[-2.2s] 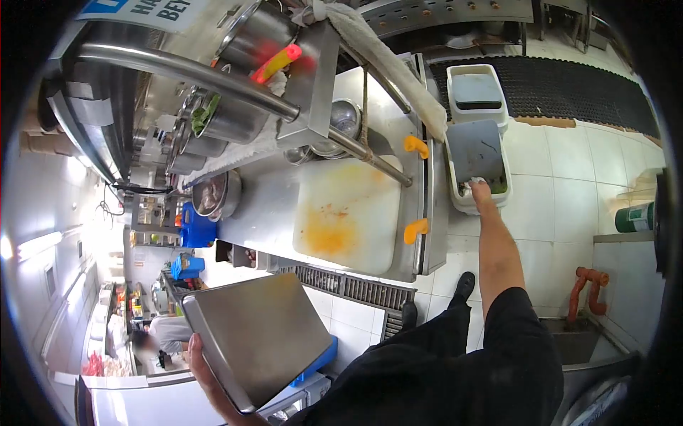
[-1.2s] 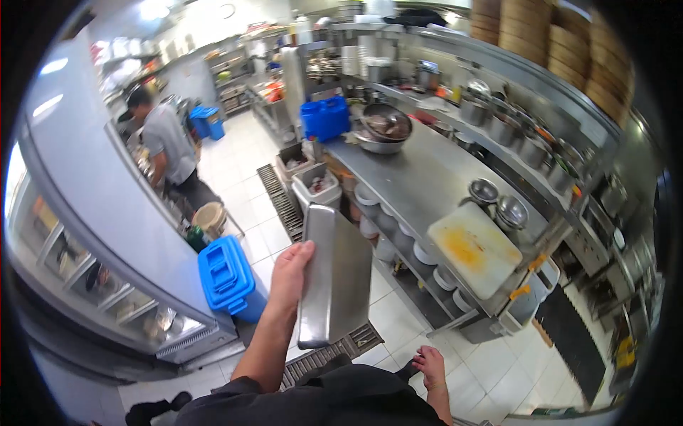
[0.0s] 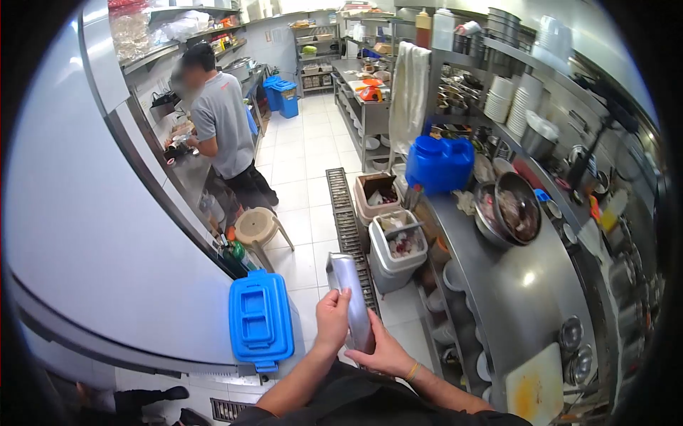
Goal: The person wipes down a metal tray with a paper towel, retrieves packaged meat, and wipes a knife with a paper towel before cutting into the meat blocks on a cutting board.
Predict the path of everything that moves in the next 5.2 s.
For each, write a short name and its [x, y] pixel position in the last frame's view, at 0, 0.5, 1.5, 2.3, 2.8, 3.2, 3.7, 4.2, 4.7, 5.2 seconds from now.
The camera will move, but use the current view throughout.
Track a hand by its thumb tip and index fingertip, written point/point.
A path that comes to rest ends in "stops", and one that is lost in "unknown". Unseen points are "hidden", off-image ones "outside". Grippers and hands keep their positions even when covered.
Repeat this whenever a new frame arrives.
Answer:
stainless steel tray: [350, 298] [329, 190] [335, 98] [338, 66] [355, 67] [377, 72] [391, 85] [388, 82] [390, 85] [392, 90]
metal tongs: hidden hidden hidden [386, 89] [386, 89] [383, 88] [378, 87] [379, 87] [377, 83] [361, 65]
left hand: [346, 288]/[346, 305] [348, 185]/[345, 188] [297, 101]/[298, 104] [313, 67]/[315, 71] [338, 61]/[341, 64] [365, 64]/[367, 66] [381, 74]/[383, 77] [380, 71]/[383, 72] [382, 73]/[384, 75] [382, 78]/[384, 79]
right hand: [347, 355]/[369, 312] [337, 207]/[352, 189] [346, 89]/[348, 88] [346, 64]/[348, 65] [370, 81]/[377, 81] [377, 93]/[381, 92] [370, 88]/[374, 89] [370, 88]/[374, 89] [369, 84]/[373, 85] [353, 65]/[356, 67]

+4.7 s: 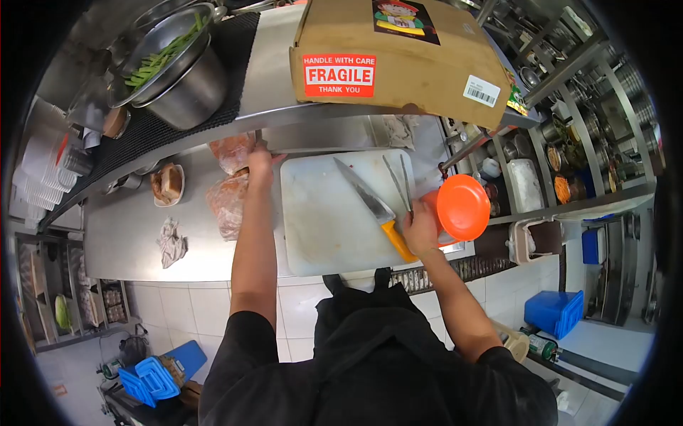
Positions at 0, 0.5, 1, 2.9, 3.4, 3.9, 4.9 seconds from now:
stainless steel tray: [320, 136] [335, 137] [333, 128] stops
metal tongs: [400, 183] [457, 238] [424, 173] [416, 143] [149, 160] hidden hidden
crumpled white cloth: [171, 243] [171, 243] [171, 243] [171, 243] [166, 233] [164, 229] [191, 241]
left hand: [263, 140]/[264, 134] [275, 147]/[271, 141] [272, 163]/[260, 156] [207, 229]/[202, 234] [173, 241]/[167, 239] [166, 236]/[167, 238] [192, 246]/[180, 240]
right hand: [408, 213]/[412, 201] [481, 279]/[476, 266] [436, 206]/[431, 197] [414, 174]/[414, 172] [161, 168]/[160, 162] [115, 147]/[117, 141] [305, 236]/[306, 220]

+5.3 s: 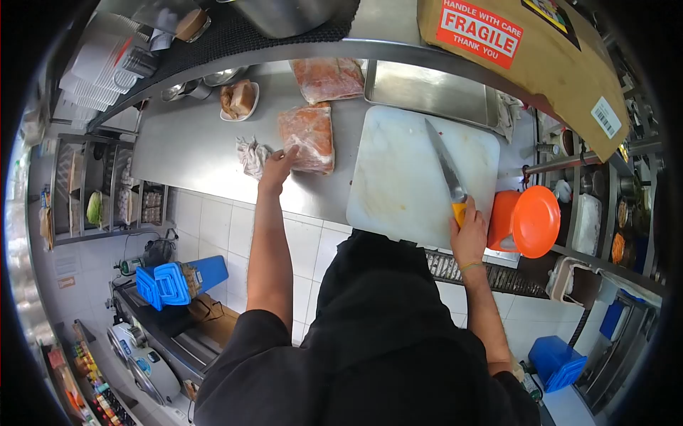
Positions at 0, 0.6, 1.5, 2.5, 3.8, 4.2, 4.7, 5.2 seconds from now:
knife with yellow handle: [449, 176] [451, 193] [463, 204] [416, 177] [406, 159] [407, 163] [408, 165] [414, 183]
plastic-wrapped meat block: [307, 138] [325, 136] [394, 158] [405, 161] [409, 158] [412, 158] [412, 157] [406, 171]
left hand: [294, 146]/[290, 154] [314, 130]/[314, 129] [388, 141]/[387, 129] [391, 181]/[393, 137] [393, 192]/[390, 138] [396, 199]/[393, 142] [394, 199]/[392, 145] [423, 162]/[419, 136]
right hand: [454, 222]/[471, 198] [452, 231]/[465, 236] [461, 241]/[469, 248] [426, 223]/[441, 224] [415, 199]/[431, 198] [416, 202]/[431, 200] [418, 210]/[433, 209] [420, 212]/[433, 209]

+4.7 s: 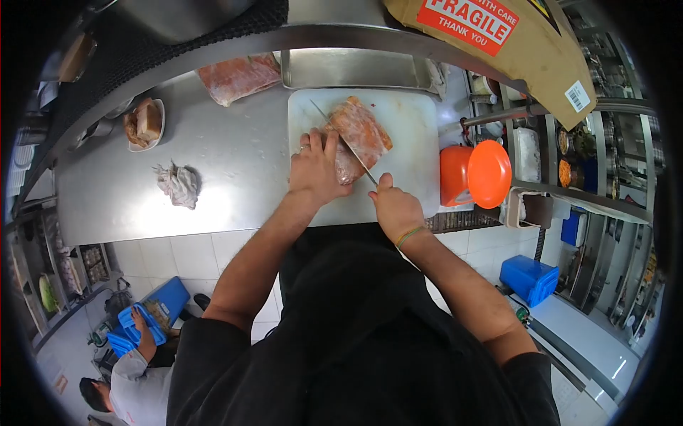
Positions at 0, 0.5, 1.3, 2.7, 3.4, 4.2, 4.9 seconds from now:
knife with yellow handle: [350, 149] [362, 167] [364, 172] [358, 167] [354, 165] [343, 147] [340, 145]
plastic-wrapped meat block: [353, 141] [350, 155] stops
left hand: [343, 189]/[329, 133] [370, 146]/[360, 118] [390, 141]/[397, 116] [384, 134]/[395, 109] [382, 133]/[394, 108] [322, 147]/[324, 120] [323, 135]/[319, 114]
right hand: [373, 194]/[387, 188] [376, 196]/[388, 189] [374, 196]/[384, 192] [371, 189]/[379, 184] [367, 188]/[376, 183] [369, 185]/[378, 178] [374, 179]/[377, 175]

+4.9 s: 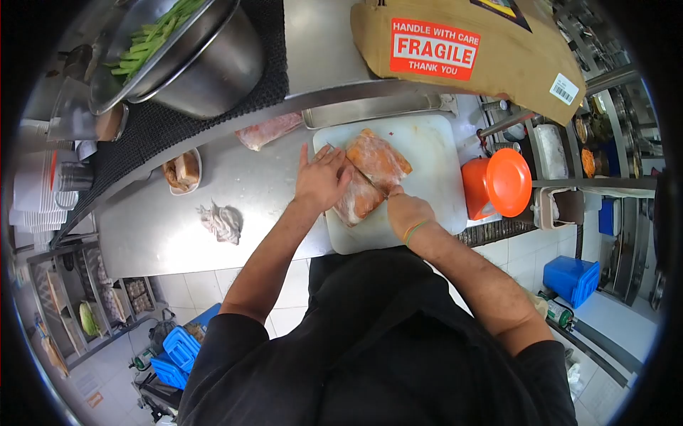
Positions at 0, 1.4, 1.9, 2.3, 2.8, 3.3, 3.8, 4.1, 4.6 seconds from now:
knife with yellow handle: [365, 177] [366, 177] [401, 214] [454, 187] [440, 183] [440, 183] [440, 183] hidden hidden
left hand: [347, 170]/[341, 150] [375, 220]/[345, 162] [375, 208]/[320, 175] [357, 208]/[317, 189] [331, 271]/[316, 265] [366, 300]/[353, 298] [523, 244]/[515, 234] [524, 233]/[513, 223] [588, 241]/[583, 237]
right hand: [398, 204]/[402, 200] [395, 208]/[396, 202] [435, 254]/[444, 244] [465, 233]/[476, 224] [456, 236]/[467, 222] [468, 307]/[471, 306] [511, 312]/[509, 314] [539, 292]/[535, 294] [556, 298]/[553, 302]

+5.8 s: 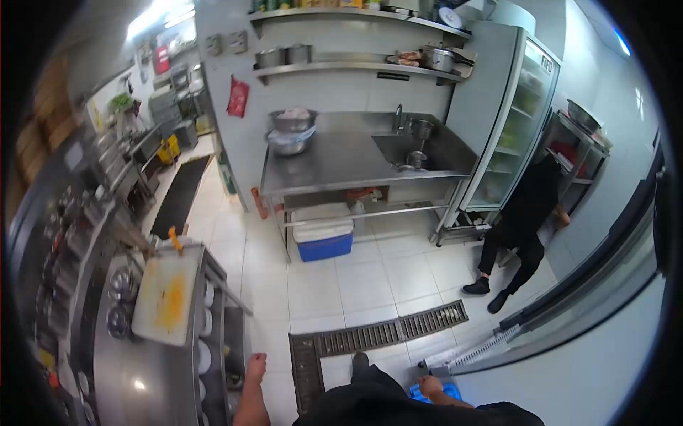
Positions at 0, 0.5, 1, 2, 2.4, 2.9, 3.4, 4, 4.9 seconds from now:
stack of two wrapped meat packs: [406, 58] [406, 58] [406, 58] [405, 59] [405, 59] [397, 43] [341, 88] [255, 297] hidden
left hand: [267, 352]/[270, 359] [304, 323]/[302, 330] [336, 108]/[332, 105] [402, 48]/[394, 57] [402, 48]/[401, 54] [395, 37]/[381, 38] [347, 80]/[325, 87] [266, 309]/[254, 342] unknown
right hand: [420, 371]/[422, 376] [403, 259]/[405, 266] [429, 128]/[428, 132] [413, 48]/[409, 54] [411, 48]/[406, 56] [408, 41]/[402, 42] [360, 81]/[347, 84] [265, 262]/[251, 281] unknown

